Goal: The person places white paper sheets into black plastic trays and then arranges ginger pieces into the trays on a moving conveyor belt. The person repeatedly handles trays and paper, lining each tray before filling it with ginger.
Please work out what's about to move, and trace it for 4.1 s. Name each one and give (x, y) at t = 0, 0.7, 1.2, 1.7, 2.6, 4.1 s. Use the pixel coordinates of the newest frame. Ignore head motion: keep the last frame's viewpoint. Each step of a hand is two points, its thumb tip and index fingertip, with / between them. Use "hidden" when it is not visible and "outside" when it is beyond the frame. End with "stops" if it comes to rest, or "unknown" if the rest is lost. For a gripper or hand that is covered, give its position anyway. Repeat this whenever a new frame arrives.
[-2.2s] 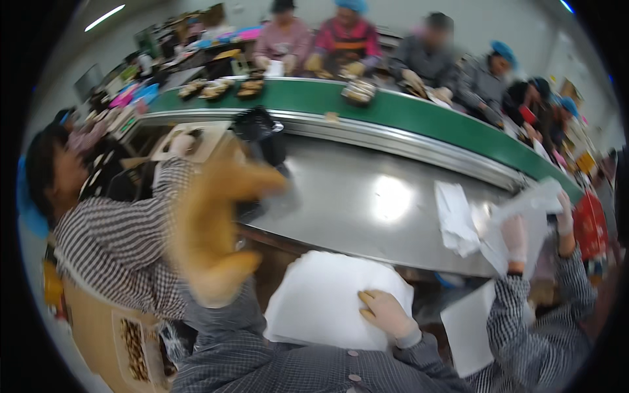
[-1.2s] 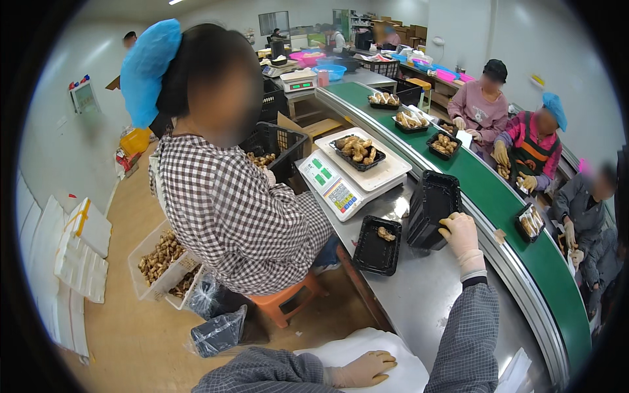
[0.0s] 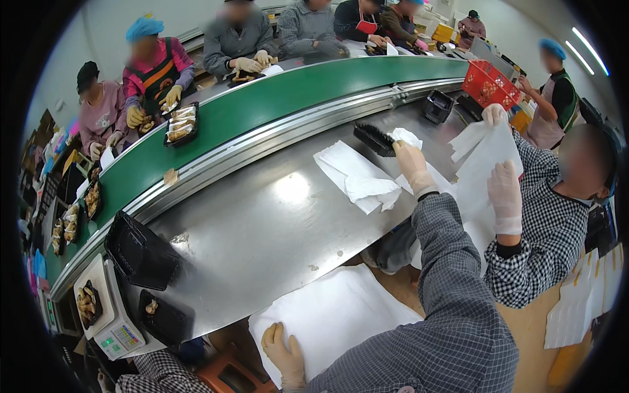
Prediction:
short stack of black trays: (437, 106) (437, 106) (437, 106) (434, 100) (421, 129) (116, 224)
left hand: (293, 340)/(280, 327) (294, 334)/(284, 323) (293, 332)/(284, 324) (295, 337)/(289, 325) (303, 333)/(297, 323) (295, 322)/(287, 311)
right hand: (393, 154)/(391, 151) (174, 248)/(171, 242) (383, 135)/(380, 133) (428, 115)/(439, 106) (432, 133)/(434, 136) (131, 192)/(136, 181)

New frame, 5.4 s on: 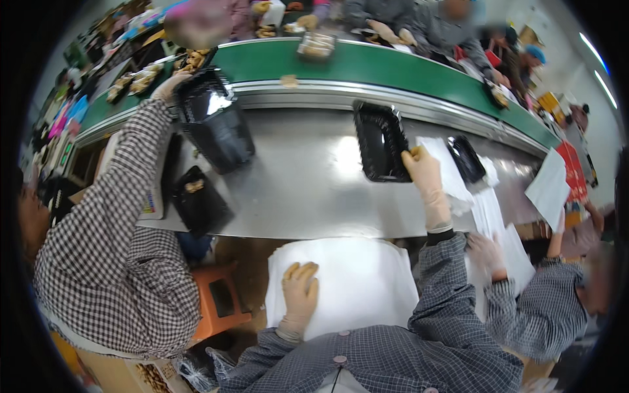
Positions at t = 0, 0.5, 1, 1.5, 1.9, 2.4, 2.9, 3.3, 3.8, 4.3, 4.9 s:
black plastic tray: (381, 141) (372, 197) stops
blue basin of paper strips: hidden (442, 243) (442, 243) (442, 243) (432, 242) (400, 242) (402, 247) (398, 251) stops
folded white paper strip: hidden hidden hidden hidden hidden (409, 248) (409, 248) (395, 235) (421, 260) (407, 332) (376, 287)
left hand: (316, 280)/(317, 268) (276, 294)/(270, 279) (250, 303)/(263, 302) (264, 309)/(267, 302) (250, 299)/(249, 294) (258, 309)/(257, 305) (261, 308)/(260, 304) (260, 308)/(259, 304) (235, 300)/(236, 284) (395, 300)/(399, 293) (335, 208)/(338, 184)
right hand: (400, 150)/(409, 153) (365, 277)/(359, 264) (389, 340)/(381, 323) (396, 334)/(395, 308) (427, 244)/(421, 243) (390, 255)/(388, 254) (400, 265)/(397, 264) (393, 233)/(400, 228) (400, 270)/(401, 263) (388, 382)/(386, 377) (404, 345)/(396, 335)

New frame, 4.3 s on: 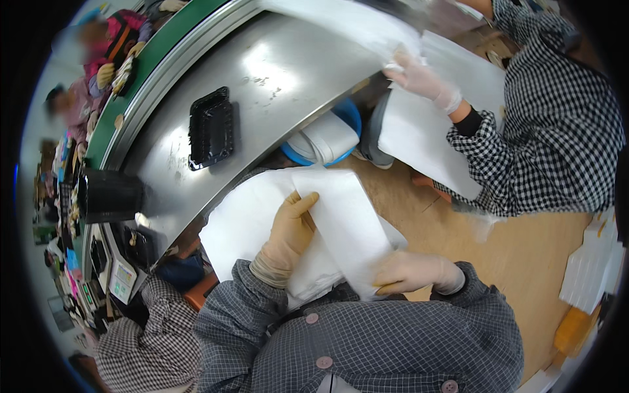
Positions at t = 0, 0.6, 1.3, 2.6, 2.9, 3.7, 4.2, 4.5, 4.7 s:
black plastic tray: (210, 128) (210, 128) (210, 128) (210, 128) (201, 134) (207, 141) stops
folded white paper strip: (344, 224) (252, 197) (297, 183) hidden hidden hidden hidden hidden hidden
black tray of ginger: hidden hidden hidden (118, 80) (118, 80) (126, 65) (211, 33) (186, 46) (133, 86)
left hand: (310, 193)/(319, 182) (183, 159)/(175, 140) (262, 190)/(267, 151) (183, 263)/(186, 249) (188, 270)/(189, 256) (199, 239)/(196, 220) (205, 250)/(199, 229) (206, 244)/(195, 222) (217, 197)/(203, 169)
right hand: (376, 295)/(372, 289) (367, 238)/(353, 230) (315, 214)/(311, 169) (287, 171)/(276, 159) (218, 172)/(207, 165) (170, 60)/(170, 54) (273, 53)/(276, 47) (262, 63)/(263, 56) (233, 93)/(229, 83)

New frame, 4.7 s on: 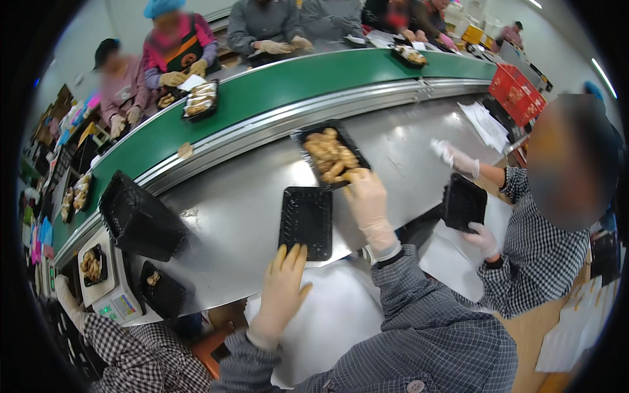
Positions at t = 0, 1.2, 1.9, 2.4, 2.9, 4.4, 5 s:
black plastic tray: (307, 223) (290, 226) (312, 239) stops
white paper sheet: (329, 319) (329, 319) (308, 319) (315, 320) (292, 343) (264, 352) (227, 373)
black tray of ginger: (331, 153) (473, 161) stops
left hand: (306, 282)/(301, 252) (312, 257)/(305, 237) (235, 381)/(226, 374) (238, 381)/(235, 374) (255, 384)/(240, 362) (251, 351)/(211, 333) (210, 388)/(217, 377)
right hand: (344, 188)/(348, 179) (347, 221)/(342, 211) (279, 351)/(278, 347) (285, 353)/(284, 352) (249, 351)/(245, 348) (248, 350)/(238, 349) outside/(208, 366)

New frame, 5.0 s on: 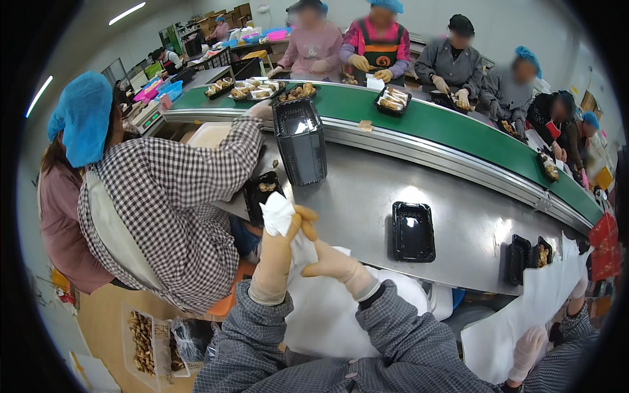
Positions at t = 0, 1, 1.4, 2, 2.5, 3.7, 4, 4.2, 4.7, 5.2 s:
black plastic tray: (413, 232) (413, 232) (413, 232) (413, 232) (413, 232) (413, 232) (413, 232) (413, 232) (413, 232) (394, 218)
white paper sheet: (293, 241) (315, 239) (311, 209) (351, 193) (366, 200) (383, 246) (400, 220) (410, 206) (403, 211) (400, 209)
left hand: (297, 216)/(310, 215) (311, 214)/(323, 199) (314, 198)/(314, 185) (336, 268)/(306, 206) (312, 259)/(317, 241) (370, 224)/(383, 225) (396, 215)/(398, 210) (404, 203)/(401, 195) (415, 218)/(419, 197) (407, 221)/(410, 212)
right hand: (297, 270)/(288, 222) (302, 195)/(294, 182) (320, 193)/(318, 179) (365, 173)/(357, 172) (390, 170)/(383, 170) (394, 230)/(384, 217) (423, 215)/(417, 198) (419, 220)/(436, 191) (410, 223)/(412, 204) (409, 240)/(414, 226)

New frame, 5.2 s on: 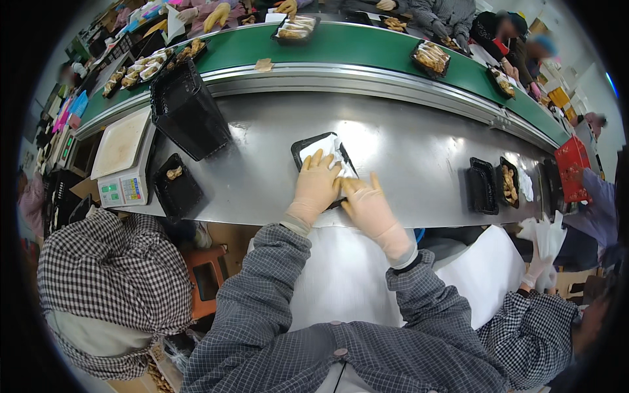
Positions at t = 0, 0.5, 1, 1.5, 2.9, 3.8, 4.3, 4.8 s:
black plastic tray: (324, 171) (308, 192) (315, 202) stops
white paper sheet: (326, 164) (307, 183) (309, 185) (306, 191) (308, 187) (319, 198) (324, 200) (321, 205)
black tray of ginger: (191, 50) (191, 50) (191, 50) (191, 50) (366, 138) (388, 174) stops
left hand: (338, 177)/(340, 164) (325, 207)/(322, 189) (323, 208)/(319, 195) (318, 211)/(317, 199) (310, 209)/(311, 198) (323, 215)/(324, 203) (330, 217)/(334, 202) (326, 219)/(328, 212)
right hand: (341, 204)/(345, 186) (327, 238)/(325, 227) (329, 229)/(329, 219) (322, 201)/(317, 187) (384, 171)/(387, 161) (421, 275)/(421, 267) (336, 207)/(335, 198) (344, 235)/(339, 227)

